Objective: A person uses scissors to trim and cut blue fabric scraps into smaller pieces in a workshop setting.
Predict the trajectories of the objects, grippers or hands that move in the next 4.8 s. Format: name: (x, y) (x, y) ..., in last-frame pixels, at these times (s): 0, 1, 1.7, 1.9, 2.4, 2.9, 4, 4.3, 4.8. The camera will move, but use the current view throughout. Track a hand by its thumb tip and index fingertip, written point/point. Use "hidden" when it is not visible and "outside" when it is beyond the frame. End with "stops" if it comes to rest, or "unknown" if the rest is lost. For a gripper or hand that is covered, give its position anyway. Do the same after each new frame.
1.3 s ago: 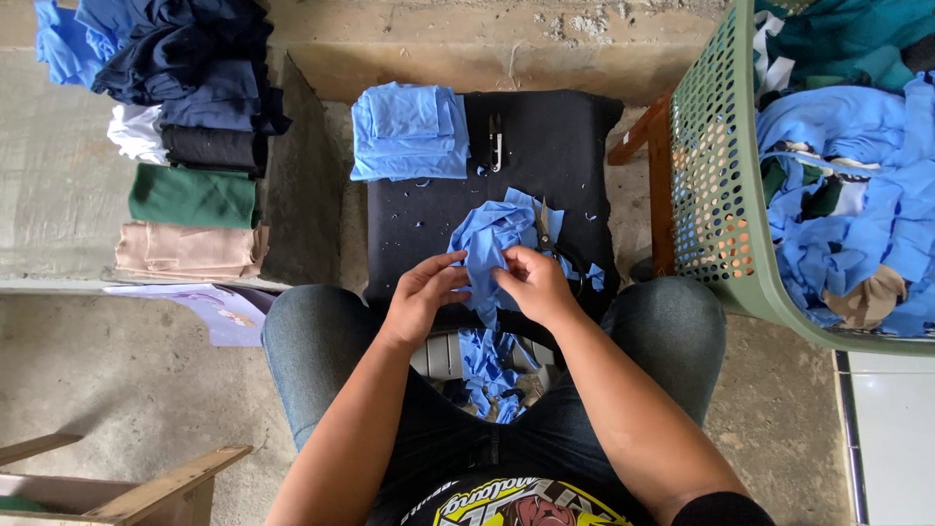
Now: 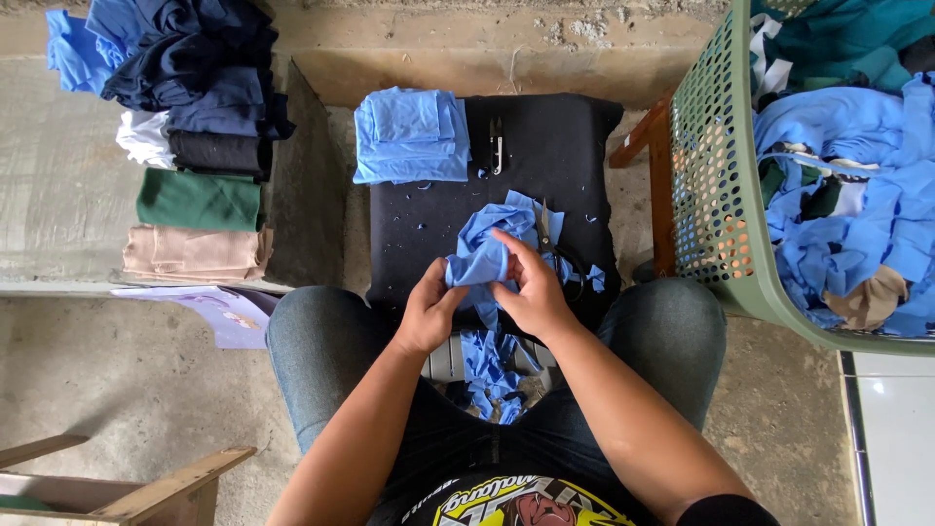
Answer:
light blue fabric scrap: (479, 263) (433, 281) (459, 273) (457, 277) (463, 284) (457, 287) (467, 287) stops
left hand: (466, 283)/(464, 284) (418, 269)/(413, 266) (441, 315)/(454, 267) (444, 319)/(459, 269) (439, 310)/(449, 260) (445, 296)/(444, 262) (415, 279)/(433, 268) (431, 290)/(431, 264) (426, 279)/(433, 270)
right hand: (494, 286)/(500, 231) (477, 314)/(456, 306) (501, 285)/(488, 246) (486, 287)/(489, 242) (513, 289)/(490, 249) (498, 296)/(481, 274) (501, 273)/(494, 259) stops

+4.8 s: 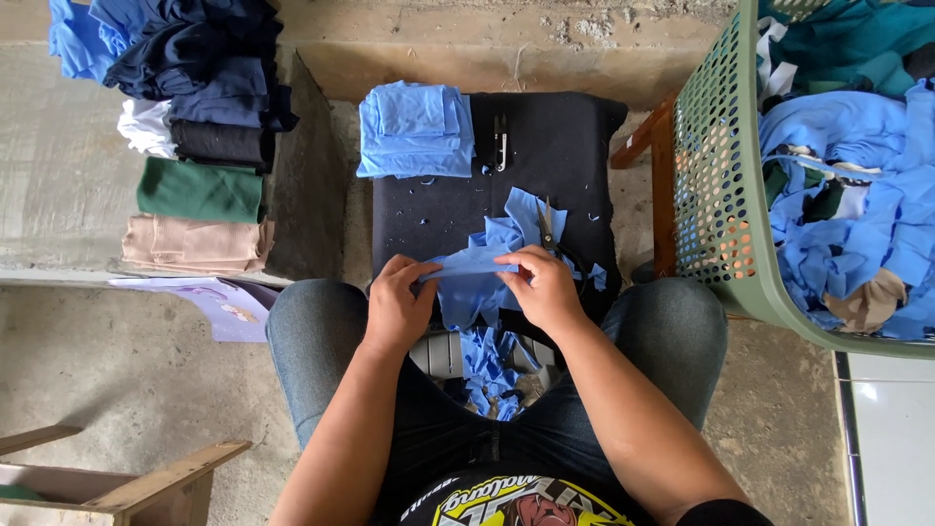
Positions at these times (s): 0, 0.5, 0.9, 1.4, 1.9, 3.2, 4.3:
left hand: (429, 274)/(436, 265) (427, 272)/(437, 262) (432, 281)/(429, 259) (436, 278)/(441, 272) (439, 286)/(442, 280) (458, 298)/(452, 265) (446, 280)/(442, 284)

